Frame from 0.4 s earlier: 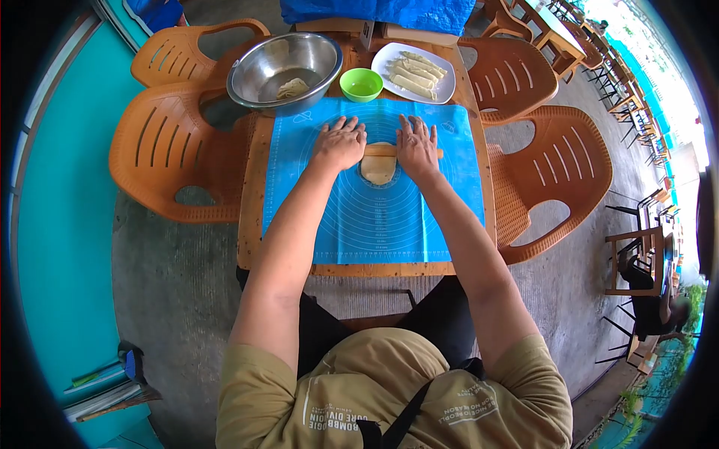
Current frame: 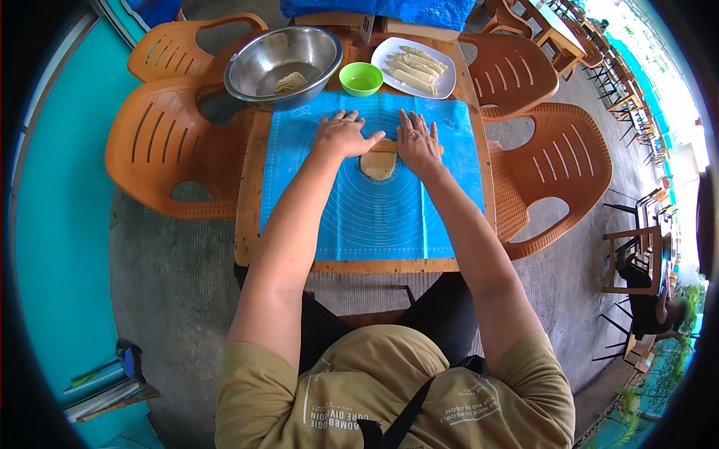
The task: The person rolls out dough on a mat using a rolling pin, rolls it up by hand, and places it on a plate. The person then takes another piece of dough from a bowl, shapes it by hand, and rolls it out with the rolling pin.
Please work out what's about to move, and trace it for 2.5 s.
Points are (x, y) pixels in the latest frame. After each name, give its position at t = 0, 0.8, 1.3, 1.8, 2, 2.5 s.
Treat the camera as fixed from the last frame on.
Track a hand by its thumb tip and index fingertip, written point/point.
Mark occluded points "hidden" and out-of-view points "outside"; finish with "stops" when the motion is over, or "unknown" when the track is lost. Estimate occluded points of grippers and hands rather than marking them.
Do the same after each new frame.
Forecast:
wooden rolling pin: (381, 146) (381, 148) (382, 153) (384, 167) (383, 167) (381, 176)
left hand: (379, 130)/(360, 115) (389, 138)/(357, 130) (386, 138)/(358, 128) (390, 137)/(357, 126) (386, 131)/(355, 125) (381, 141)/(357, 116)
right hand: (399, 126)/(402, 107) (400, 127)/(404, 110) (401, 140)/(404, 122) (404, 171)/(399, 151) (397, 171)/(395, 148) (395, 190)/(389, 165)

